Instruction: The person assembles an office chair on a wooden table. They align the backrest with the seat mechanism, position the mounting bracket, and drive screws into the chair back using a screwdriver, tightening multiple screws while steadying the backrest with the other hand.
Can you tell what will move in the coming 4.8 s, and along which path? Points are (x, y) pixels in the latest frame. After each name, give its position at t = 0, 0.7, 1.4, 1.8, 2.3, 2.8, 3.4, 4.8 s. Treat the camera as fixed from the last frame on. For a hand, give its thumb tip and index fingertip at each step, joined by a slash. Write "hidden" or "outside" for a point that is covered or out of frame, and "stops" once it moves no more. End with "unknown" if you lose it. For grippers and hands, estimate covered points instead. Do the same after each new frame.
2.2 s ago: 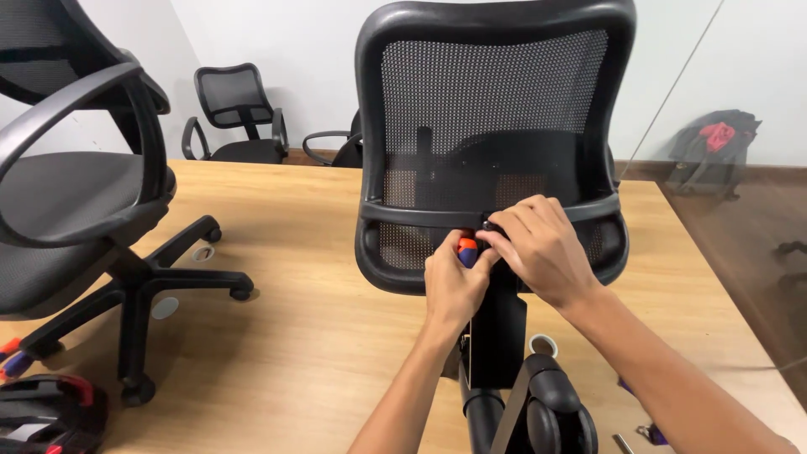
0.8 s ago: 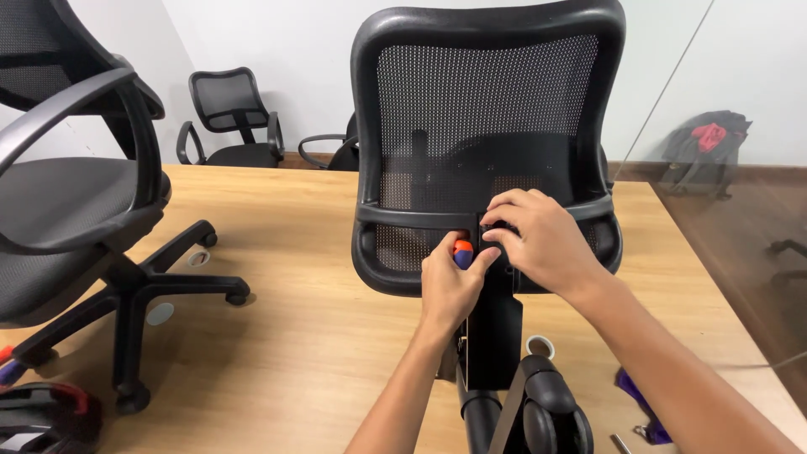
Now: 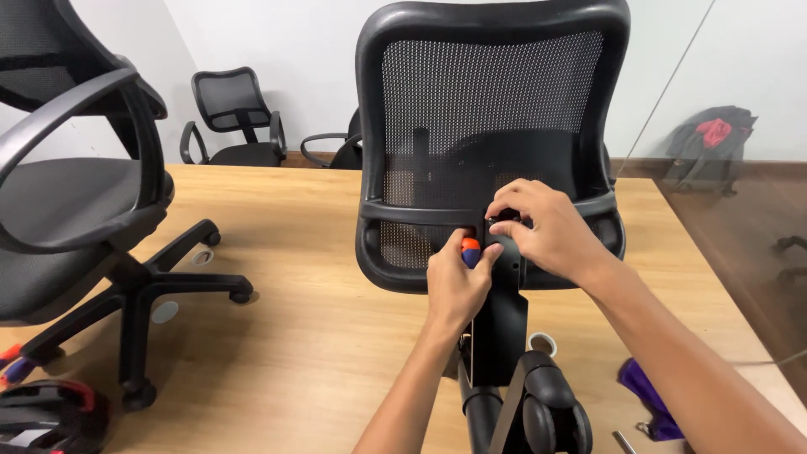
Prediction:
orange and blue screwdriver: (470, 252) (461, 258) (401, 231) (440, 240) (453, 259) (495, 287) (502, 272) (501, 277)
left hand: (500, 244)/(476, 237) (495, 252)/(475, 234) (359, 194)/(382, 209) (408, 211)/(442, 234) (465, 232)/(480, 251) (550, 331)/(494, 272) (517, 313)/(534, 305) (517, 306)/(534, 289)
right hand: (495, 230)/(494, 215) (492, 240)/(488, 223) (491, 245)/(487, 225) (489, 250)/(486, 230) (493, 249)/(490, 228) (498, 247)/(490, 228) (494, 243)/(486, 225) (491, 240)/(480, 221)

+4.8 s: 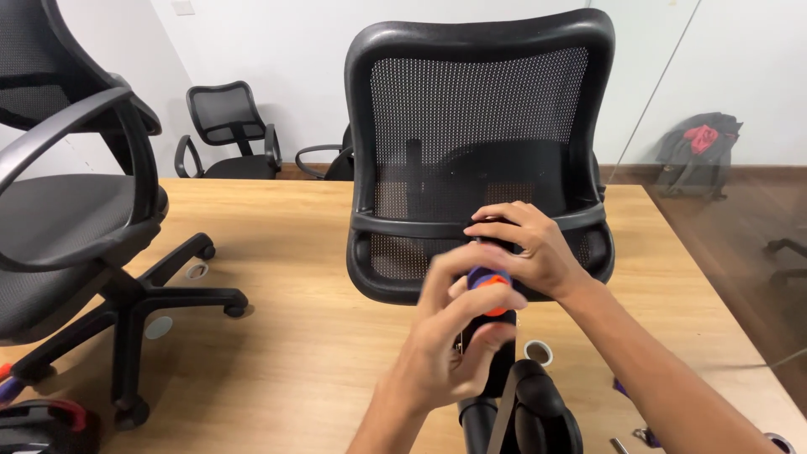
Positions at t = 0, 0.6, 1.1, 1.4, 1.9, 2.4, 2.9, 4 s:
orange and blue screwdriver: (490, 288) (483, 285) (488, 275) (478, 275) (495, 276) (479, 272) (478, 280) (486, 283)
left hand: (508, 316)/(524, 299) (494, 312)/(504, 299) (513, 305)/(514, 285) (473, 289)/(510, 286) (507, 302)/(528, 299) (497, 295)/(501, 290) (478, 299)/(502, 280) (516, 307)/(492, 262)
right hand: (483, 249)/(472, 231) (484, 244)/(473, 225) (485, 246)/(477, 230) (486, 247)/(474, 211) (482, 252)/(472, 217) stops

